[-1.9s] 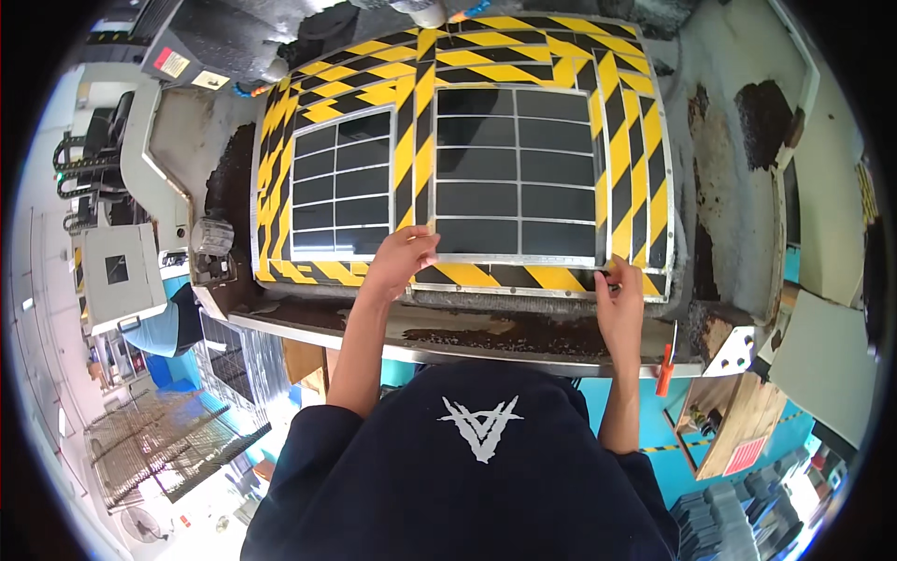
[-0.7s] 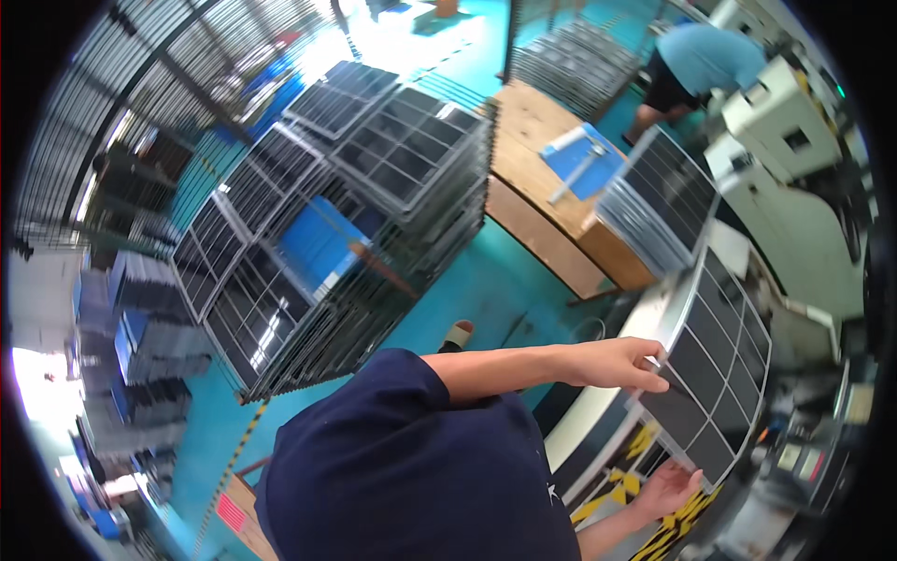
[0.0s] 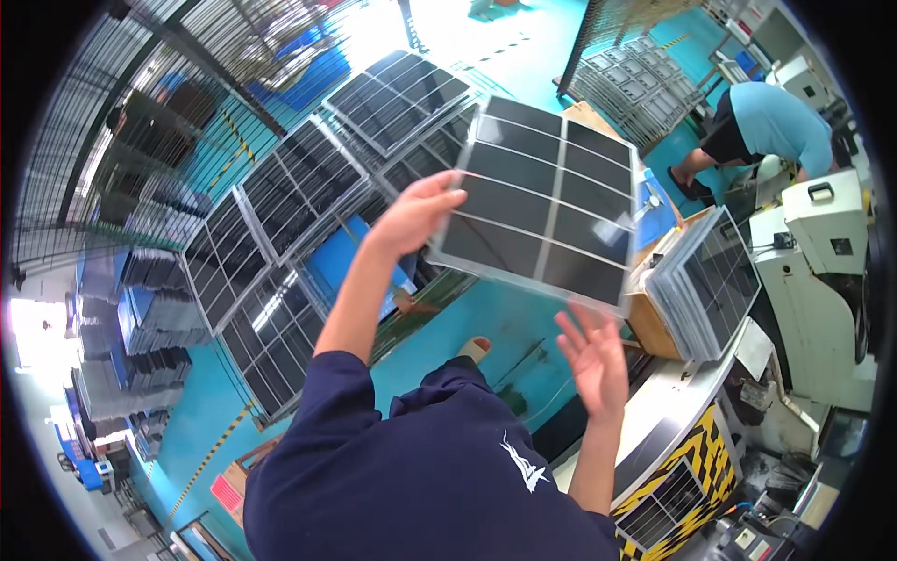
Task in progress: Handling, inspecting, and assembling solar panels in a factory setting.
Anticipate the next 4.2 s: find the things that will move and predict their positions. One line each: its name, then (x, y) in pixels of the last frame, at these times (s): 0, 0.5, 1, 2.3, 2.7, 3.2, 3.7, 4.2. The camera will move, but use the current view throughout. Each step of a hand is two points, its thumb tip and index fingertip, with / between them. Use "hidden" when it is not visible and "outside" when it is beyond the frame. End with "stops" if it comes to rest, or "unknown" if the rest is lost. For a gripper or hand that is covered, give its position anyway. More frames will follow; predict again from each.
black gridded solar panel: (540, 203) (467, 181) (472, 173) (467, 174) (461, 176) (464, 179) (467, 170) (487, 171)
left hand: (461, 194)/(473, 179) (401, 165)/(410, 161) (416, 163)/(408, 156) (424, 227)/(421, 229) (427, 232)/(416, 234) (416, 224)/(410, 227) (421, 212)/(419, 222) (468, 254)/(468, 231)
right hand: (600, 338)/(598, 308) (579, 399)/(580, 381) (584, 414)/(586, 399) (589, 424)/(585, 412) (587, 422)/(583, 410) (590, 417)/(584, 406) (586, 428)/(581, 417) (582, 448)/(575, 435)

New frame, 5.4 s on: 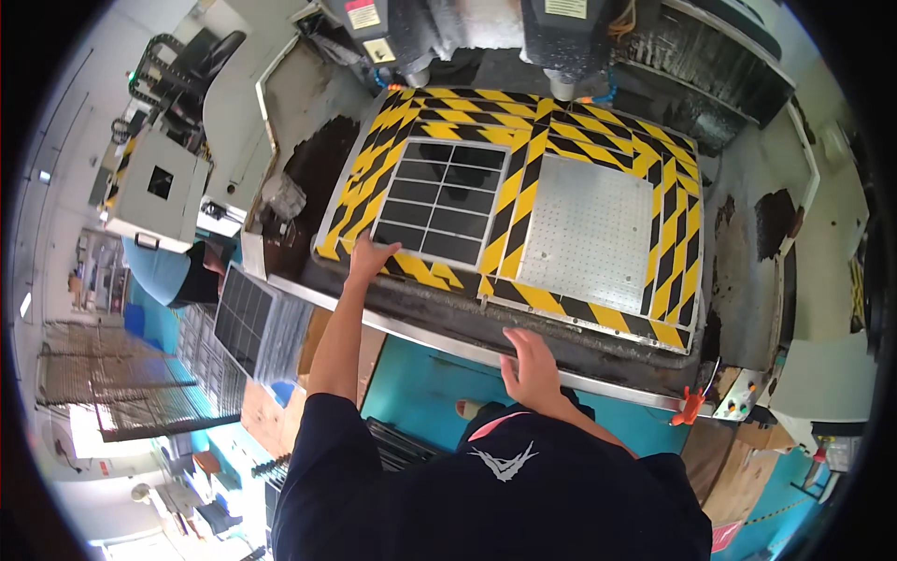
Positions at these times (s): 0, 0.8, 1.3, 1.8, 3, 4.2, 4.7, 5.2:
black gridded solar panel: (442, 201) (433, 196) (234, 329) outside outside outside stops
left hand: (400, 248)/(372, 233) (368, 209)/(369, 215) (153, 331)/(158, 319) unknown
right hand: (507, 356)/(514, 326) (498, 373)/(500, 333) (501, 352)/(514, 300) (382, 503)/(353, 502) outside/(445, 560) outside (448, 554)/(437, 537) (463, 477)/(459, 462)

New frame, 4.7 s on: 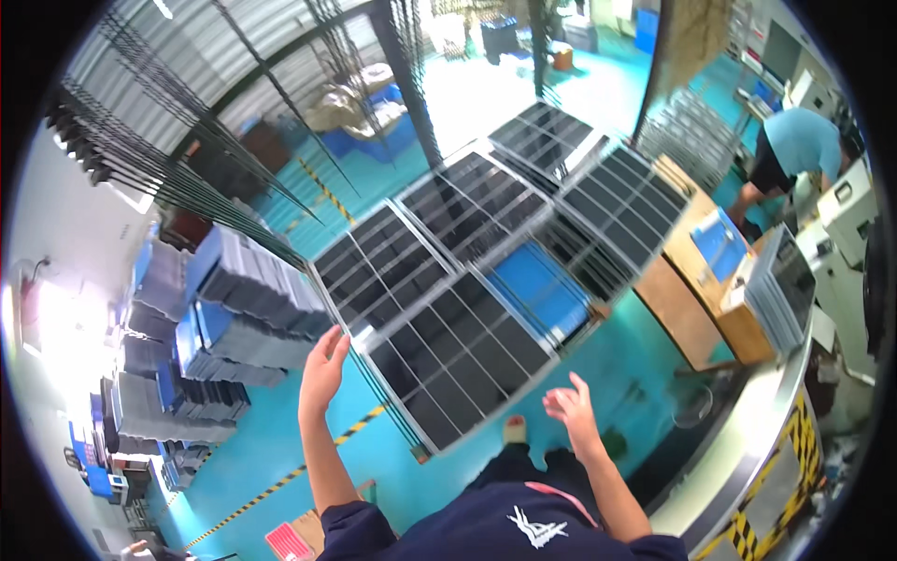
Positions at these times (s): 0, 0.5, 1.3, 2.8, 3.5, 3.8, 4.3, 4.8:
orange air blow gun: outside outside outside outside outside (690, 493) (690, 485) (683, 509)
hinged wire rack shelf: hidden (357, 85) (400, 113) (635, 288) (638, 185) stops
left hand: (344, 339)/(338, 329) (242, 117)/(224, 106) (250, 126)/(231, 155) (685, 413)/(686, 406) (698, 436)/(695, 430) (674, 421)/(654, 430) (652, 441)/(631, 440) (632, 444)/(620, 439)
right hand: (559, 394)/(569, 378) (611, 429)/(615, 422) (627, 431)/(623, 426) outside outside (678, 497)/(671, 510) (683, 485)/(665, 503) (675, 510)/(656, 522)

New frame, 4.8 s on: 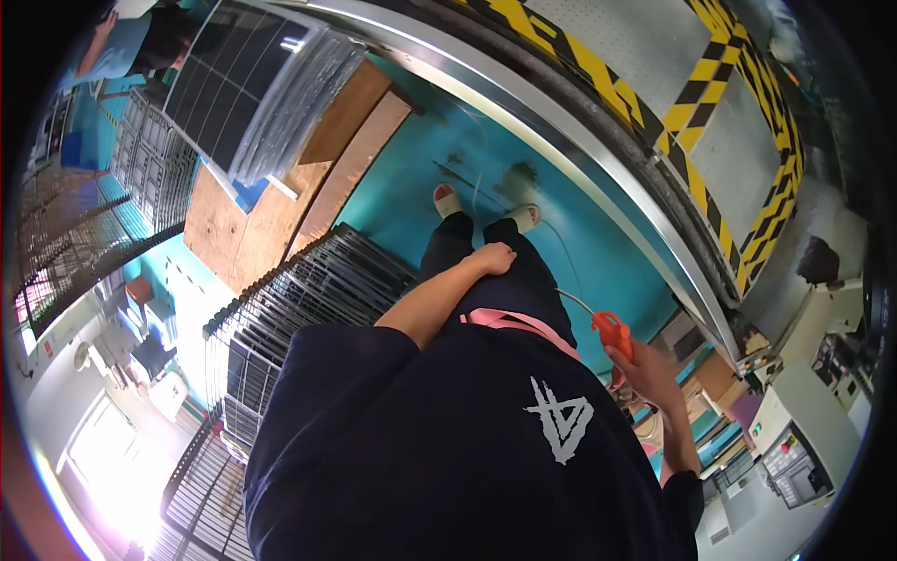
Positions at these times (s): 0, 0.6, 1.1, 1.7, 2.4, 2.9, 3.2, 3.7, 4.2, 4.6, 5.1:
orange air blow gun: (612, 334) (687, 357) (680, 354) (693, 338) (659, 374) (598, 227) (370, 117) (300, 65) (332, 56) (366, 117) (605, 83)
left hand: (519, 256)/(513, 258) (547, 284)/(539, 281) (541, 285)/(534, 281) (516, 272)/(507, 270) (409, 219)/(409, 219) (409, 246)/(424, 237) (256, 134)/(276, 120) (207, 108)/(215, 96) (203, 98)/(220, 102) (259, 45)/(253, 36) (292, 45)/(279, 21)
right hand: (608, 351)/(615, 362) (688, 371)/(692, 383) (679, 365)/(688, 370) (698, 362)/(698, 367) (643, 412)/(668, 415) (578, 280)/(626, 292) (380, 145)/(438, 124) (304, 87)/(348, 90) (319, 85)/(362, 96) (347, 143)/(379, 159) (588, 90)/(610, 109)

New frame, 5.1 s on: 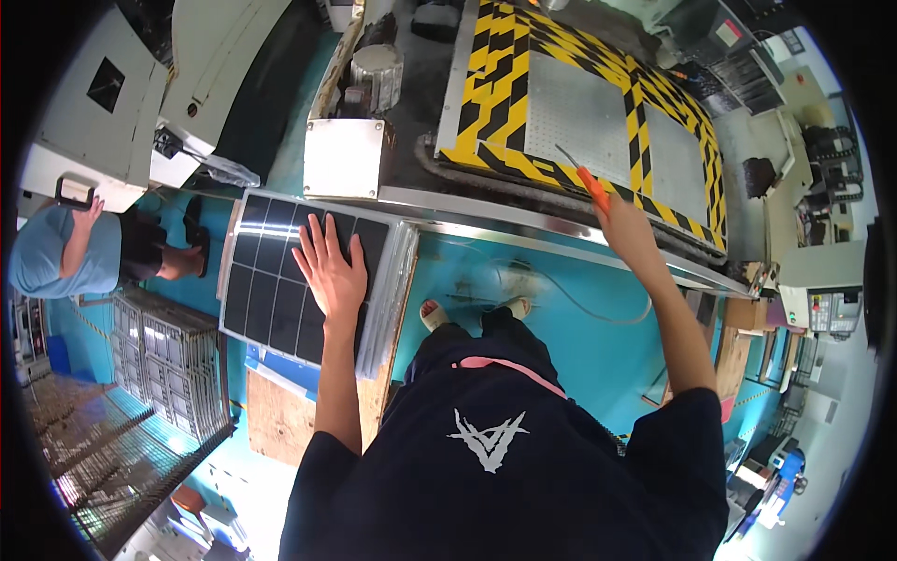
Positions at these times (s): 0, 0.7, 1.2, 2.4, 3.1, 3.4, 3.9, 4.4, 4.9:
orange air blow gun: (594, 189) (575, 92) (629, 116) (642, 167) (609, 230) (606, 221) (652, 236) (680, 245) (700, 255)
left hand: (354, 240)/(328, 218) (353, 240)/(327, 218) (345, 241)/(317, 220) (554, 189)/(548, 189) (510, 139)/(517, 122) (521, 137)/(524, 117) (558, 141)/(549, 115) (557, 141)/(549, 115) unknown
right hand: (596, 206)/(610, 209) (577, 110)/(586, 118) (627, 130)/(631, 142) (638, 175)/(640, 189) (611, 248)/(617, 256) (609, 239)/(617, 246) (652, 251)/(658, 261) (678, 255)/(680, 268) (696, 259)/(692, 275)

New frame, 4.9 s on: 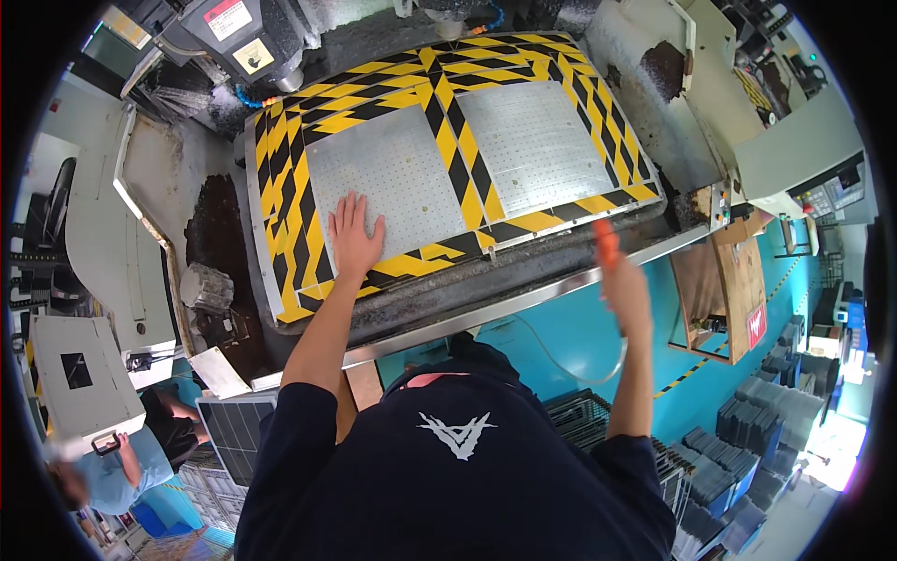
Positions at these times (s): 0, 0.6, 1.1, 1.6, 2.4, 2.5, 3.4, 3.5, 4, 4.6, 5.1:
orange air blow gun: (605, 244) (461, 224) (473, 172) (381, 187) (527, 160) (452, 197) (582, 165) (575, 166) (602, 249) (641, 231) (654, 224)
right hand: (599, 254)/(606, 271) (473, 228)/(493, 232) (475, 186)/(489, 198) (393, 197)/(413, 198) (518, 177)/(529, 188) (468, 202)/(482, 202) (584, 182)/(593, 191) (577, 186)/(587, 193) (607, 258)/(617, 271) (630, 243)/(636, 257) (645, 236)/(654, 257)

